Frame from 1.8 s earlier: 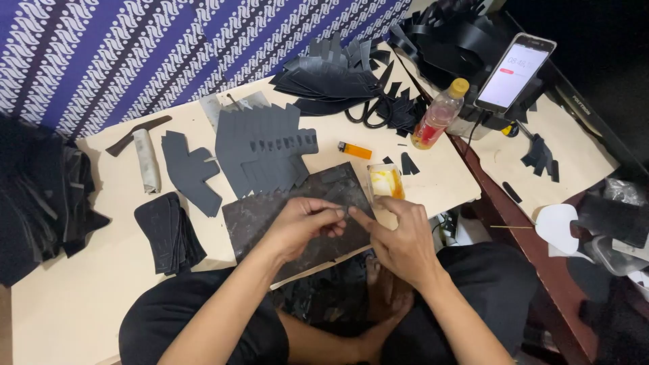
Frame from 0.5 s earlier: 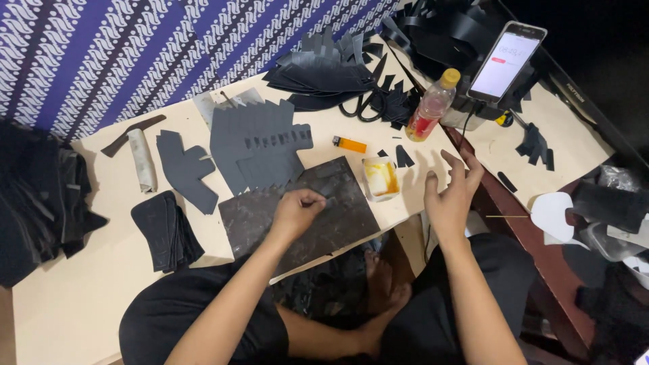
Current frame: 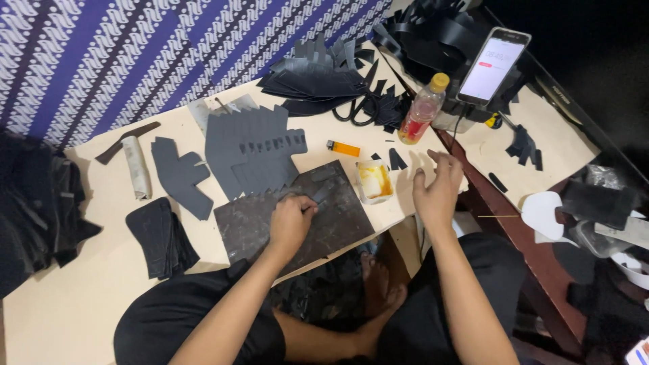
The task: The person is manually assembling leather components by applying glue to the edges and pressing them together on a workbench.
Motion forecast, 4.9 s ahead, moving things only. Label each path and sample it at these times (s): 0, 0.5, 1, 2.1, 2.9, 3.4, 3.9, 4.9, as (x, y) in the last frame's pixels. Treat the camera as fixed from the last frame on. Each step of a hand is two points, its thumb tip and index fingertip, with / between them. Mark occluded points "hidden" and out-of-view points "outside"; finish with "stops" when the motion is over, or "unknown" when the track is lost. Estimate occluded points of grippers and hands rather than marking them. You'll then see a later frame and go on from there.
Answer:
small black leather strip: (393, 160) (396, 157) (352, 206) (313, 205) (329, 215) (330, 217) (304, 203) (309, 198)
left hand: (316, 209)/(316, 208) (301, 196)/(304, 195) (340, 194)/(353, 204) (320, 204)/(316, 199) (333, 221)/(335, 220) (334, 221)/(336, 220) (301, 205)/(302, 199) (295, 189)/(295, 195)
right hand: (422, 172)/(431, 151) (395, 168)/(406, 151) (357, 207)/(362, 202) (377, 210)/(388, 206) (354, 227)/(337, 213) (357, 226)/(337, 218) (416, 192)/(416, 173) (402, 171)/(418, 153)

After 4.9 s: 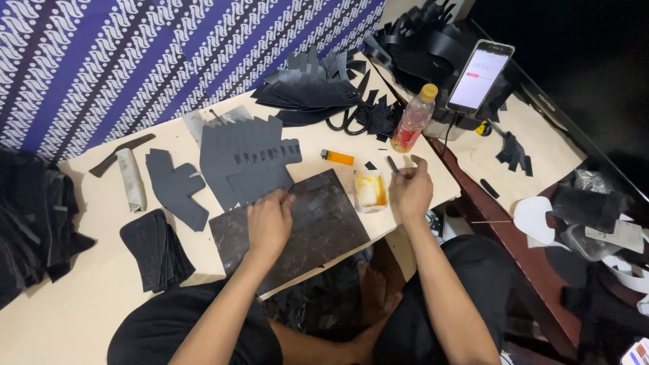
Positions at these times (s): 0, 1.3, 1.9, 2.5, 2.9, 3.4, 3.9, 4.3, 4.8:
small black leather strip: (392, 164) (324, 221) (323, 218) (288, 199) (298, 206) (300, 204) hidden hidden hidden
short black leather tab: (370, 165) (370, 165) (370, 165) (370, 165) (370, 165) (370, 165) (393, 160) (345, 217) (327, 216)
left hand: (290, 197)/(290, 203) (324, 225)/(329, 223) (324, 222)/(328, 218) (286, 212)/(284, 202) (296, 210)/(294, 207) (289, 200)/(290, 197) (302, 186)/(306, 180) (349, 229)/(346, 212) (330, 221)/(332, 217)
right hand: (396, 177)/(411, 160) (348, 229)/(339, 227) (351, 227)/(336, 226) (420, 185)/(422, 164) (409, 183)/(408, 160) (386, 179)/(385, 157) (394, 173)/(415, 150) (343, 226)/(356, 183) (348, 227)/(331, 216)

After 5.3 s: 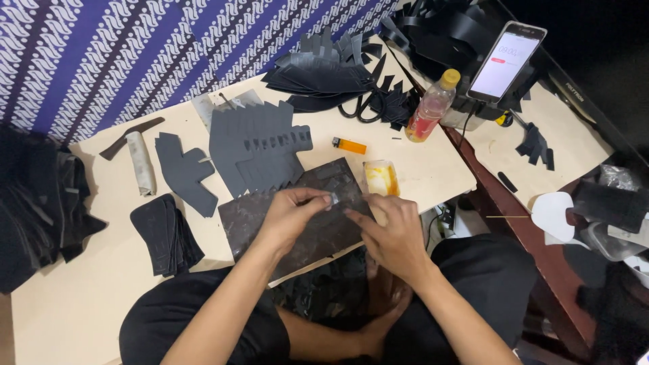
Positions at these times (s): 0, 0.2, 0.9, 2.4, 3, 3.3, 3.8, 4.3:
black leather shoe panel: (228, 151) (228, 151) (228, 151) (228, 151) (228, 151) (232, 151) (274, 179) (446, 198)
short black leather tab: (333, 200) (336, 204) (331, 201) (299, 194) (287, 195) (287, 195) hidden hidden
left hand: (332, 198)/(331, 195) (336, 206)/(338, 201) (327, 198)/(333, 196) (285, 200)/(301, 194) (223, 151)/(209, 156) (233, 159)/(207, 155) (277, 152)/(277, 145) (328, 169)/(326, 163)
right hand: (366, 220)/(350, 213) (367, 213)/(341, 201) (373, 209)/(355, 198) (436, 180)/(439, 165) (412, 185)/(418, 164) (402, 189)/(408, 168) (384, 200)/(370, 173) (451, 194)/(449, 175)

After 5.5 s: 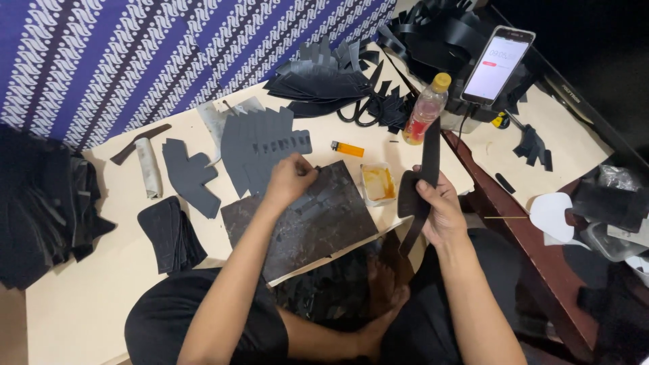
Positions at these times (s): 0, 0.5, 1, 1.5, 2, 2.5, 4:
black leather shoe panel: (421, 191) (417, 189) (362, 209) (356, 206) (354, 209) stops
rounded black leather strip: (316, 170) (325, 178) (313, 182) (314, 169) (319, 168) (332, 188) (339, 196)
left hand: (317, 174)/(312, 171) (322, 169)/(320, 168) (314, 193)/(312, 180) (322, 167)/(325, 165) (327, 176)/(328, 180) (329, 183)/(331, 192) (348, 205)/(335, 194)
right hand: (415, 185)/(415, 169) (410, 182)/(411, 168) (355, 204)/(361, 193) (359, 193)/(360, 195) (356, 197)/(362, 198) (353, 202)/(368, 205) (352, 197)/(367, 201)

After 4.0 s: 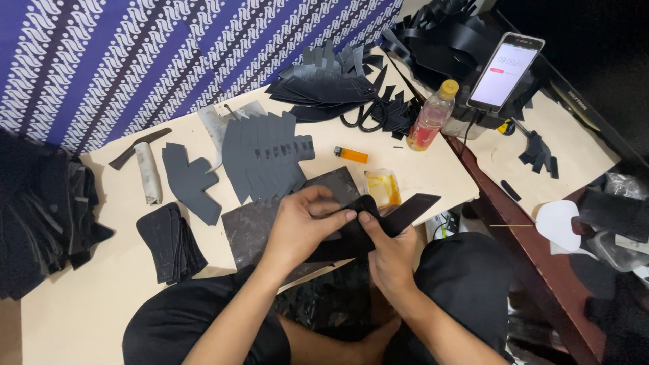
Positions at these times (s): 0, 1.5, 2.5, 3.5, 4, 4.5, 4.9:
black leather shoe panel: (362, 226) (361, 227) (332, 216) (319, 94) stops
rounded black leather strip: (345, 208) (344, 206) (309, 176) hidden hidden hidden hidden
left hand: (355, 218)/(341, 205) (352, 217)/(342, 213) (318, 196)/(310, 201) (288, 212)/(282, 198) (289, 198)/(293, 187) (272, 159)/(266, 151) (256, 161)/(245, 158)
right hand: (359, 208)/(374, 213) (358, 210)/(371, 200) (337, 226)/(337, 219) (358, 159)/(369, 139) (351, 191)/(346, 188) (343, 202)/(344, 189) (351, 199)/(353, 188)

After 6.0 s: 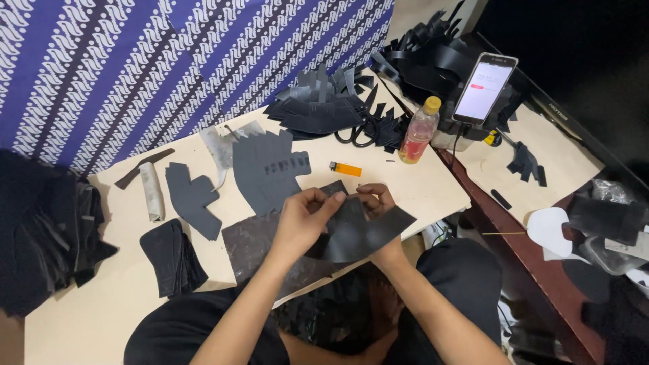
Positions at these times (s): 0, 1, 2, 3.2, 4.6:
black leather shoe panel: (357, 229) (356, 212) (340, 208) (344, 218) (339, 220)
rounded black leather strip: hidden (297, 195) (321, 192) (326, 200) (317, 204)
left hand: (341, 196)/(332, 213) (316, 182)/(312, 197) (322, 200)/(324, 201) (329, 200)/(321, 222) (333, 214)/(334, 203)
right hand: (356, 203)/(363, 190) (345, 221)/(351, 196) (341, 213)/(354, 217) (349, 224)/(362, 199) (341, 229)/(351, 207)

